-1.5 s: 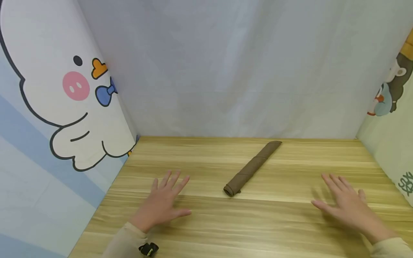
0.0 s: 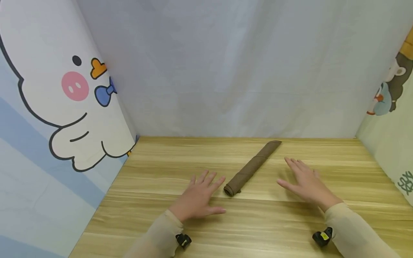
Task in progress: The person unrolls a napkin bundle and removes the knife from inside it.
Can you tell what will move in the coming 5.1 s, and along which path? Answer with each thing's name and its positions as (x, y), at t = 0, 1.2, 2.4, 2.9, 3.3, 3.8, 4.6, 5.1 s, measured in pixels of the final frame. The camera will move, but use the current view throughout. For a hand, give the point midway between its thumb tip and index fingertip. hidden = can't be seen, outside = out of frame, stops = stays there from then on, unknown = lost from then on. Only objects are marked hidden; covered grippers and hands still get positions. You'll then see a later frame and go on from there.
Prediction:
rolled brown cloth napkin: (252, 168) (251, 167) (251, 168) (247, 172) (245, 176) (242, 178) (237, 181) (234, 185)
right hand: (274, 165) (255, 154) (250, 156) (245, 161) (242, 164) unknown

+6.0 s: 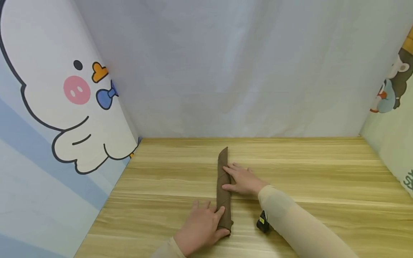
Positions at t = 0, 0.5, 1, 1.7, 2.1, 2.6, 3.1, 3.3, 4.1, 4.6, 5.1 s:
left hand: (224, 215) (223, 213) (220, 211) (217, 196) (217, 195) (214, 176) (219, 169) stops
right hand: (220, 173) (216, 173) (216, 173) (221, 195) (218, 199) (214, 204) (214, 204) (214, 204) (214, 203) (215, 201) (216, 200)

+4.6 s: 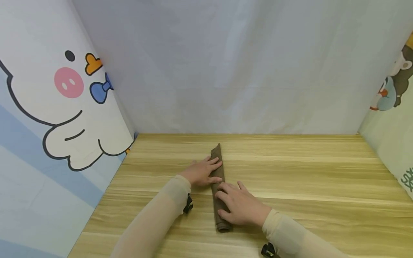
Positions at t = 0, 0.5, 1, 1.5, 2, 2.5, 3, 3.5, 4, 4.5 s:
right hand: (213, 199) (215, 198) (217, 196) (218, 197) (223, 195) (217, 198) (212, 201) (215, 202) stops

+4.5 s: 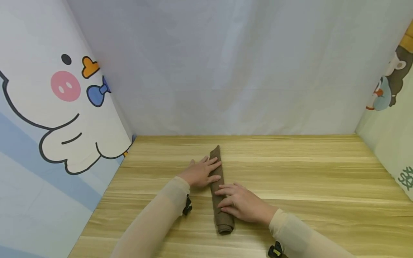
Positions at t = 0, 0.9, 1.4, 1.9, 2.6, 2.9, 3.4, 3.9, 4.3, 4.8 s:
rolled brown cloth napkin: (217, 189) (219, 190) (219, 192) (219, 193) (221, 201) (223, 203) (225, 204) (230, 204) stops
right hand: (216, 205) (222, 202) (227, 205) (231, 210) (239, 205) (239, 207) (239, 206) (245, 210) stops

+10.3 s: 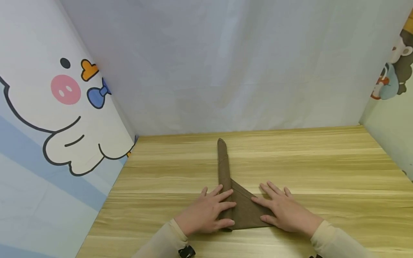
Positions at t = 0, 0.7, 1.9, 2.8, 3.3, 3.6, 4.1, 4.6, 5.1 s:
left hand: (231, 208) (230, 207) (227, 205) (219, 205) (228, 202) stops

